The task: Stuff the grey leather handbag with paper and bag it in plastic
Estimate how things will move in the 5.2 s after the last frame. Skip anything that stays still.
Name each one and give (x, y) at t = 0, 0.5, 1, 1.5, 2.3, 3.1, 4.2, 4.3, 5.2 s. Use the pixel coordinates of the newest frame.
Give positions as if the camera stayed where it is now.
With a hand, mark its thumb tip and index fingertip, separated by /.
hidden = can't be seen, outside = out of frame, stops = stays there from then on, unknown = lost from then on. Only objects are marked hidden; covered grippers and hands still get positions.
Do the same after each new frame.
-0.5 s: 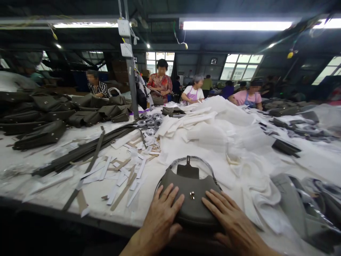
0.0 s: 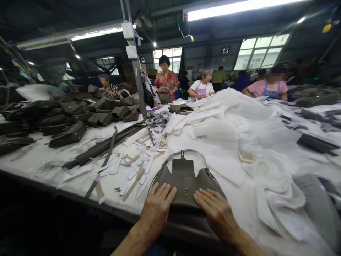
thin white foam sheet: hidden hidden hidden hidden (223, 163) (223, 163) (223, 163) (222, 163) (178, 189)
left hand: (164, 203)/(176, 190) (176, 207)/(184, 196) (180, 208)/(187, 198) (181, 210)/(192, 197) (180, 203)/(189, 194) (185, 206)/(189, 197) (189, 217)/(189, 193) (189, 216)/(189, 194) (176, 196)/(177, 188)
right hand: (209, 205)/(193, 197) (186, 190)/(180, 192) (184, 190)/(187, 196) (190, 187)/(184, 173) (199, 212)/(189, 191) (180, 199)/(176, 181) (223, 160)/(223, 154) (224, 164)/(225, 155) (173, 179)/(176, 184)

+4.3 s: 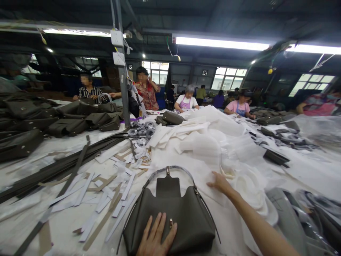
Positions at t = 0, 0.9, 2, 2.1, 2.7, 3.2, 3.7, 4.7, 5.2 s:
grey leather handbag: (168, 218) (166, 225) (165, 225) (166, 225) (166, 226) (167, 223) (165, 220) (170, 221) (168, 218)
thin white foam sheet: (209, 182) (165, 226) (166, 211) (165, 202) (169, 220) (171, 216) (167, 216) (172, 219) (171, 217)
left hand: outside/(177, 225) (161, 233)/(163, 219) (146, 214)/(139, 202) (144, 215)/(138, 201) (163, 239)/(164, 214) (157, 238)/(167, 227) (161, 241)/(166, 237) (167, 233)/(172, 223) (169, 233)/(173, 228)
right hand: (210, 181)/(211, 171) (159, 210)/(162, 215) (172, 223)/(165, 216) (172, 211)/(165, 205) (162, 254)/(154, 227) (171, 243)/(166, 218) (169, 237)/(164, 217) (177, 231)/(170, 224) (174, 233)/(172, 234)

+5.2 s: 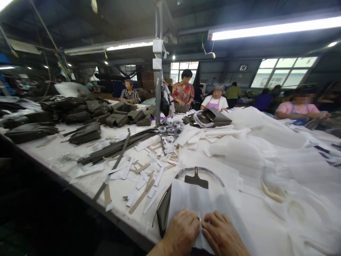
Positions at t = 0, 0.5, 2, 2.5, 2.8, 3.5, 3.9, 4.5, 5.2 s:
grey leather handbag: (196, 213) (197, 216) (198, 213) (199, 217) (200, 214) (200, 214) (201, 216) (200, 219) (200, 220)
thin white foam sheet: (201, 212) (200, 213) (202, 214) (201, 213) (202, 216) (204, 218) (206, 222) (207, 226) (207, 226)
left hand: (196, 227)/(201, 224) (206, 240)/(204, 233) (205, 221)/(198, 199) (202, 214)/(193, 194) (194, 200)/(192, 196) (197, 200)/(190, 194) (192, 196)/(191, 194) (182, 193)/(187, 192) (181, 194)/(187, 187)
right hand: (202, 229)/(200, 229) (208, 218)/(201, 216) (199, 205)/(194, 195) (195, 191)/(196, 195) (197, 192)/(198, 196) (202, 183)/(205, 174) (204, 189)/(198, 189) (202, 207)/(200, 203) (199, 221)/(197, 210)

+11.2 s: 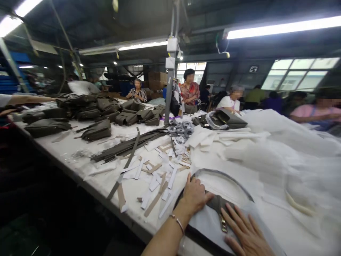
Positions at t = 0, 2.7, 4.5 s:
thin white foam sheet: (224, 225) (227, 217) (227, 225)
small white foam pad: hidden (213, 154) (229, 230)
left hand: (214, 195)/(202, 189) (220, 230)/(226, 231) (214, 235)/(225, 223)
right hand: (228, 233)/(221, 210) (219, 161)/(217, 152) (227, 243)/(218, 222)

